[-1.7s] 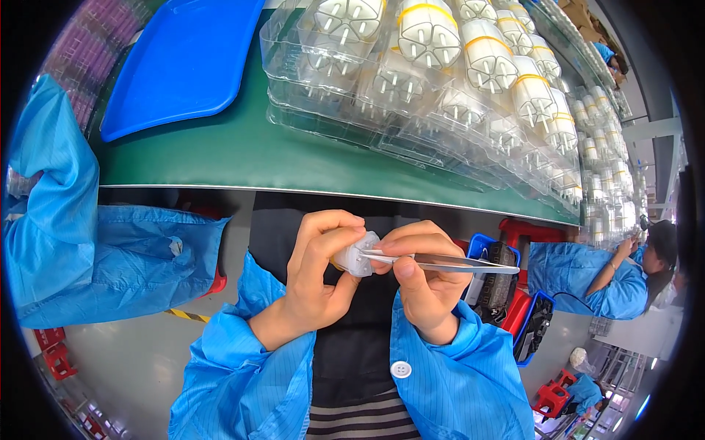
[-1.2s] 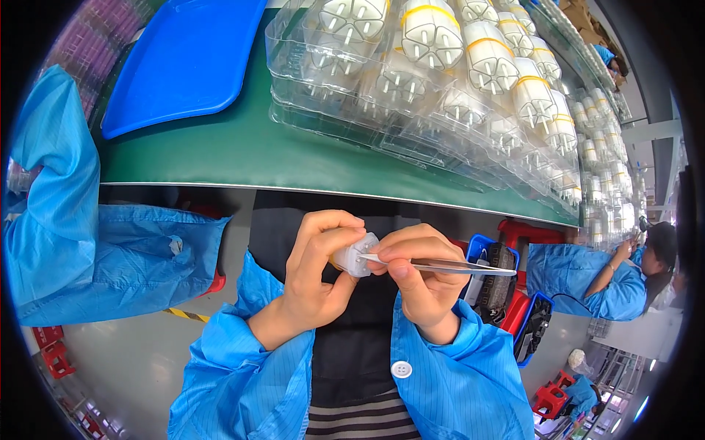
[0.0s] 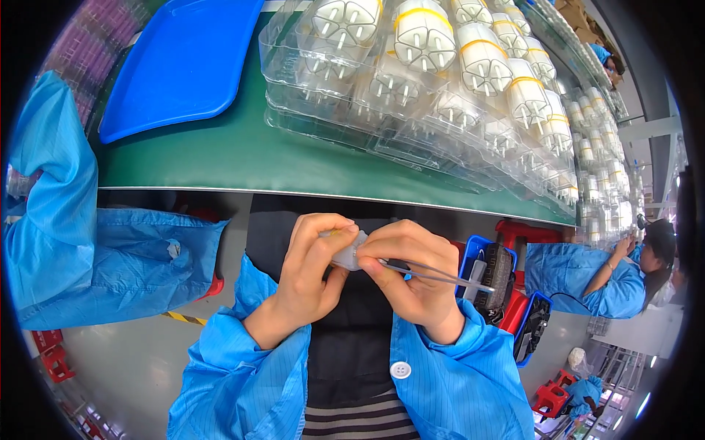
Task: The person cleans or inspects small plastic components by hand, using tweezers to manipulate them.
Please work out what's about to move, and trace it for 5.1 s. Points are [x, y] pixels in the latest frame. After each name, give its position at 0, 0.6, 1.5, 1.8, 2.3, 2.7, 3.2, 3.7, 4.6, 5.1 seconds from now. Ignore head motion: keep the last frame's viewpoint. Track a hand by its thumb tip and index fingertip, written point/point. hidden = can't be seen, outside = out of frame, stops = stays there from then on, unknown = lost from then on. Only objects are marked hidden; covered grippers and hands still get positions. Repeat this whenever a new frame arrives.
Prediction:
metal tweezers with white tips: [427, 274] [438, 274] [446, 265] [449, 261] [451, 260] [451, 254] [451, 268] [433, 260] [439, 256] [438, 270]
white cylindrical component with yellow band: [347, 249] [350, 261] [354, 268] [354, 266] [356, 263] [359, 260] [361, 263] [353, 243] [359, 247] [357, 249]
left hand: [345, 258]/[356, 231] [358, 274]/[363, 237] [365, 286]/[369, 244] [370, 285]/[365, 244] [359, 278]/[367, 239] [368, 275]/[369, 236] [372, 278]/[373, 240] [377, 265]/[350, 221] [369, 261]/[362, 227] [367, 262]/[362, 229]
right hand: [363, 260]/[364, 251] [371, 265]/[375, 257] [386, 266]/[386, 255] [396, 259]/[391, 254] [387, 256]/[388, 252] [393, 256]/[396, 244] [386, 261]/[388, 252] [377, 265]/[376, 245] [383, 255]/[387, 244] [377, 260]/[380, 252]

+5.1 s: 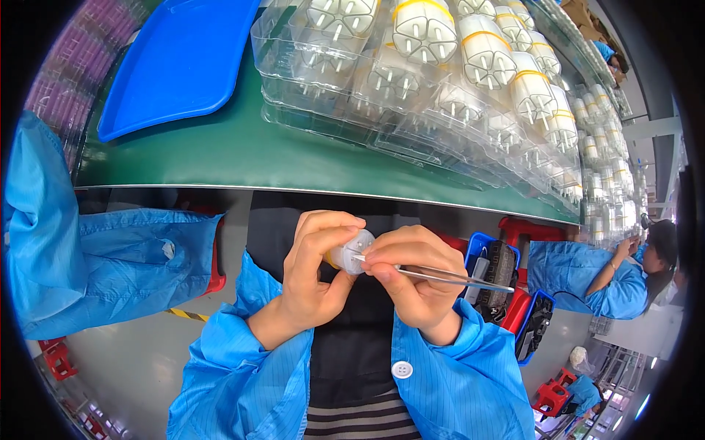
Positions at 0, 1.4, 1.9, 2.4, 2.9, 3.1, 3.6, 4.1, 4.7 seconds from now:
metal tweezers with white tips: [436, 275] [448, 265] [448, 269] [451, 266] [452, 276] [443, 270] [489, 210] [546, 238] [513, 214]
white cylindrical component with yellow band: [350, 251] [356, 264] [355, 262] [358, 262] [359, 263] [358, 262] [361, 253] [377, 248] outside
left hand: [361, 264]/[354, 230] [370, 279]/[367, 239] [361, 274]/[363, 238] [370, 277]/[369, 239] [367, 276]/[369, 240] [369, 277]/[372, 241] [380, 282]/[361, 227] [388, 278]/[390, 222] outside
right hand: [370, 264]/[373, 255] [388, 266]/[389, 254] [385, 261]/[385, 252] [389, 264]/[391, 252] [384, 264]/[384, 256] [377, 262]/[376, 249] [470, 211]/[454, 200] [535, 244]/[520, 225] [513, 195]/[521, 186]

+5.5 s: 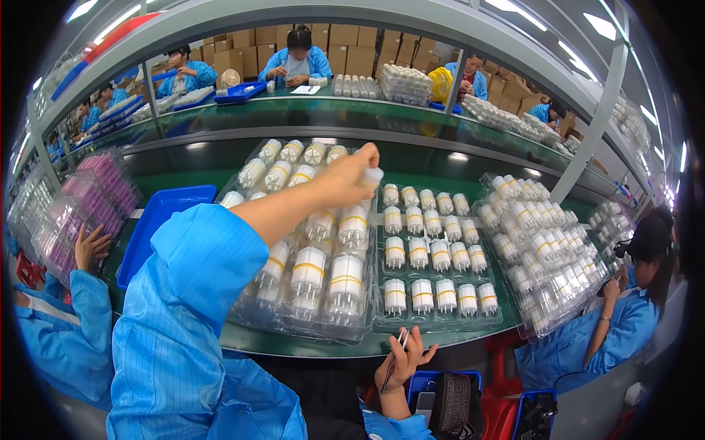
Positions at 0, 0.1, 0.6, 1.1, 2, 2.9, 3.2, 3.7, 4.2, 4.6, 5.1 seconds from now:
metal tweezers with white tips: [394, 361] [393, 362] [402, 387] [306, 372] [260, 383] [262, 383] [268, 385] [268, 387] [266, 389] stops
white cylindrical component with yellow band: [370, 177] [374, 168] [197, 336] [232, 360] [244, 376] stops
left hand: [373, 195]/[372, 165] [376, 194]/[374, 155] [222, 370]/[203, 305] [244, 376]/[231, 340] [247, 382]/[238, 354] [246, 380]/[239, 352] [247, 381]/[241, 354] [248, 381]/[243, 356] stops
right hand: [393, 346]/[389, 338] [392, 347]/[388, 339] [394, 374]/[402, 357] [287, 373]/[285, 358] [240, 381]/[236, 368] [243, 380]/[240, 369] [248, 381]/[244, 372] [249, 384]/[245, 375] [244, 382]/[241, 375] [241, 381]/[237, 373] [240, 380]/[235, 374]

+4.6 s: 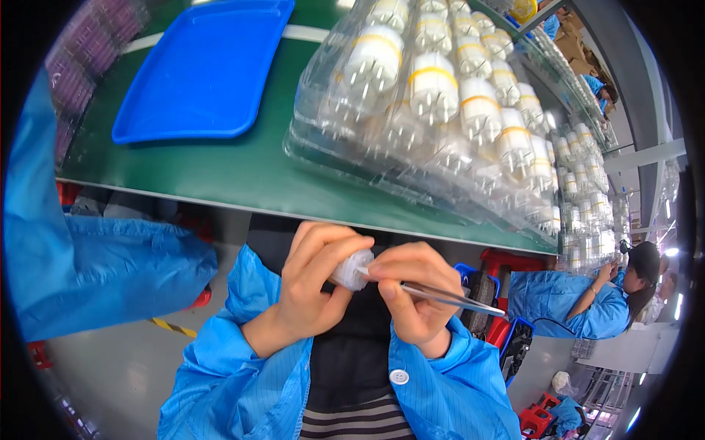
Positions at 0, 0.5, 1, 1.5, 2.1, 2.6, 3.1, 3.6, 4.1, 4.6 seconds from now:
metal tweezers with white tips: [434, 294] [432, 296] [448, 273] [447, 280] [439, 280] [438, 275] [439, 277] [434, 280] [444, 266] [431, 284]
left hand: [350, 271]/[370, 240] [354, 274]/[369, 242] [364, 275]/[366, 242] [373, 286]/[372, 242] [368, 286]/[375, 246] [362, 284]/[371, 246] [366, 286]/[373, 250] [356, 281]/[367, 245] [367, 290]/[371, 238] [354, 272]/[369, 231]
right hand: [374, 279]/[374, 268] [374, 279]/[373, 270] [408, 276]/[391, 261] [410, 283]/[400, 256] [385, 275]/[388, 257] [381, 270]/[383, 257] [384, 270]/[385, 259] [374, 265]/[374, 257] [400, 265]/[396, 249] [381, 281]/[380, 265]

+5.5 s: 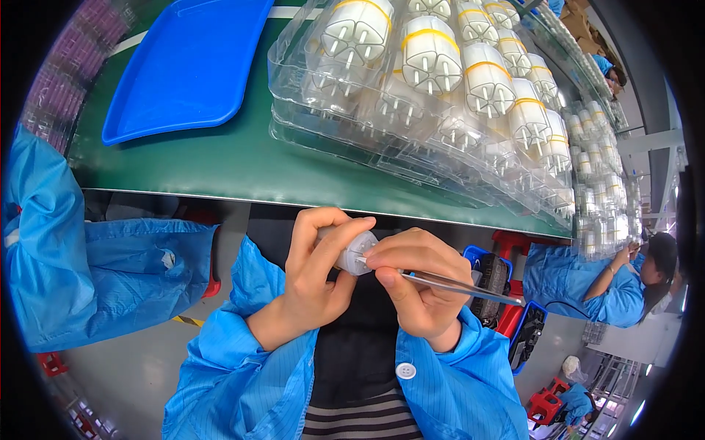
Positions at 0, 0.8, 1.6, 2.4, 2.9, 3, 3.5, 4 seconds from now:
metal tweezers with white tips: [439, 283] [454, 277] [456, 278] [454, 278] [455, 283] [454, 285] [451, 297] [458, 283]
white cylindrical component with yellow band: [355, 252] [364, 269] [366, 271] [364, 274] [365, 274] [364, 274] [358, 265] [372, 257]
left hand: [350, 261]/[369, 220] [374, 288]/[387, 239] [374, 290]/[386, 244] [371, 290]/[387, 248] [361, 284]/[383, 247] [360, 284]/[383, 248] [378, 281]/[375, 234] [373, 274]/[380, 229]
right hand: [373, 268]/[377, 259] [394, 278]/[395, 261] [394, 274]/[396, 262] [392, 276]/[393, 266] [388, 278]/[390, 268] [387, 276]/[387, 268] [402, 301]/[395, 278] [406, 278]/[403, 263]

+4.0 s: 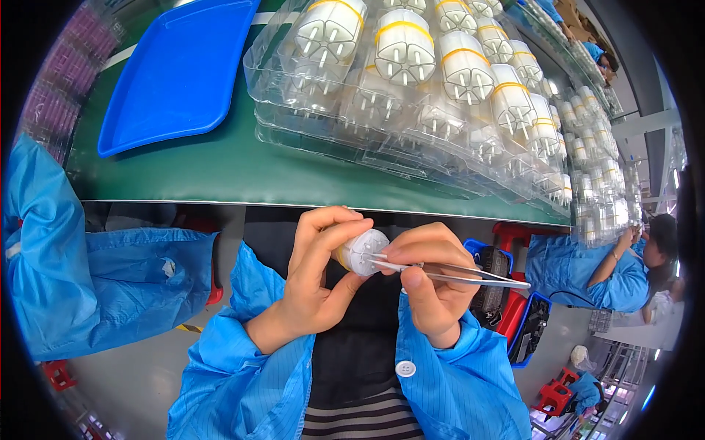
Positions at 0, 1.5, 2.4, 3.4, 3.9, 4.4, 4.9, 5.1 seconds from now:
metal tweezers with white tips: [449, 273] [449, 277] [453, 277] [454, 278] [454, 275] [467, 261] [448, 275] [442, 282]
white cylindrical component with yellow band: [362, 252] [360, 251] [364, 264] [365, 267] [361, 265] [362, 262] [361, 247] [359, 250]
left hand: [366, 269]/[368, 223] [364, 273]/[367, 225] [368, 288]/[379, 237] [371, 291]/[380, 241] [363, 288]/[377, 239] [358, 279]/[369, 238] [370, 272]/[363, 216] [369, 272]/[364, 222]
right hand: [396, 270]/[392, 255] [382, 269]/[386, 259] [393, 280]/[395, 265] [394, 276]/[398, 264] [389, 275]/[394, 263] [397, 275]/[398, 256] [396, 278]/[400, 247] [387, 285]/[390, 263]

